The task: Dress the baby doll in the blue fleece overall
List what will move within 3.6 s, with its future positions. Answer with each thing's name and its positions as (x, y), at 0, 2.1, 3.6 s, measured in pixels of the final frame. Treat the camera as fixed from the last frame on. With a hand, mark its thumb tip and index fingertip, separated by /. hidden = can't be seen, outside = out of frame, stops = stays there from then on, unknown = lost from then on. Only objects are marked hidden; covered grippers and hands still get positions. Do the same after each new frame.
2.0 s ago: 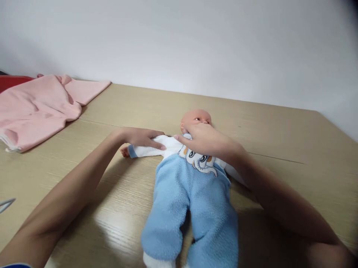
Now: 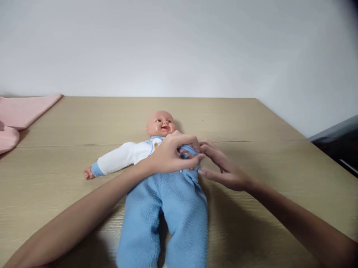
blue fleece overall: (165, 201) (169, 200) (174, 196)
left hand: (204, 155)/(196, 157) (180, 142)/(184, 140) (138, 176)/(134, 174)
right hand: (196, 171)/(195, 164) (208, 168)/(193, 148) (195, 160)/(196, 158)

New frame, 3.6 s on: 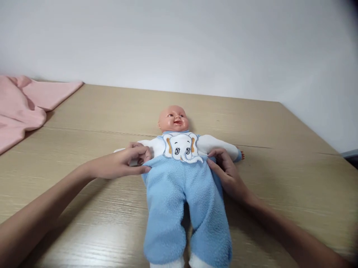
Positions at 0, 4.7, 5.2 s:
baby doll in white top: (180, 155) (176, 140) (179, 140)
blue fleece overall: (185, 194) (171, 188) (176, 189)
right hand: (209, 160)/(209, 158) (176, 142)/(184, 146) (186, 141)/(195, 146)

